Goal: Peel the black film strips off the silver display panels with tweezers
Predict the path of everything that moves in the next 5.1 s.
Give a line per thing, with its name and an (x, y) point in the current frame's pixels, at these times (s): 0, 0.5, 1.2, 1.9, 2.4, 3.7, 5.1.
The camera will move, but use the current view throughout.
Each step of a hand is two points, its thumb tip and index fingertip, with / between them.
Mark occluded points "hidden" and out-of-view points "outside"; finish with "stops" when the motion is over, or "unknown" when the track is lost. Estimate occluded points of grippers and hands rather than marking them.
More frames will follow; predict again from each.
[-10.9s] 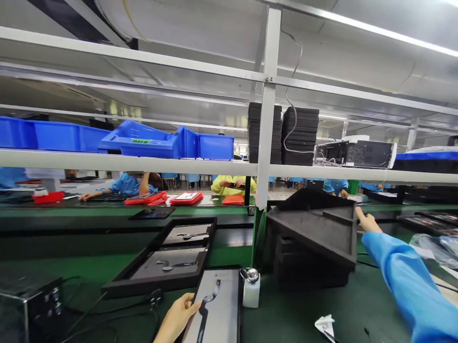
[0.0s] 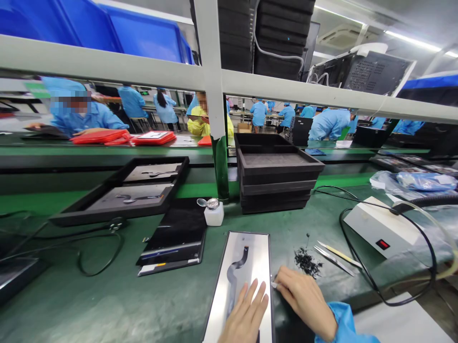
left hand: (267, 322)/(269, 296) (258, 312)/(268, 297) (262, 316)/(270, 296) (264, 319)/(269, 296) (266, 321)/(270, 296) (272, 328)/(269, 295) (273, 317)/(272, 297)

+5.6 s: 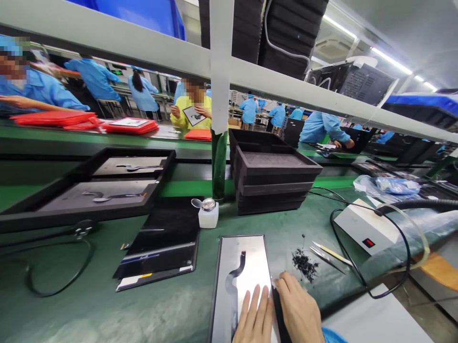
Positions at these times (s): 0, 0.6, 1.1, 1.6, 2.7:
right hand: (286, 286)/(276, 293) (284, 286)/(276, 294) (282, 287)/(277, 292) (281, 288)/(277, 293) (285, 277)/(279, 284)

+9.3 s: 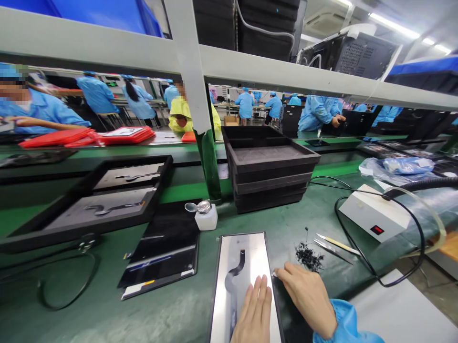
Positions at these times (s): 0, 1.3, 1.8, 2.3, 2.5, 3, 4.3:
left hand: (259, 310)/(270, 286) (262, 314)/(271, 285) (265, 313)/(270, 287) (266, 313)/(271, 286) (263, 313)/(271, 287) (268, 314)/(271, 287) (264, 311)/(269, 287)
right hand: (285, 272)/(280, 280) (281, 272)/(274, 273) stops

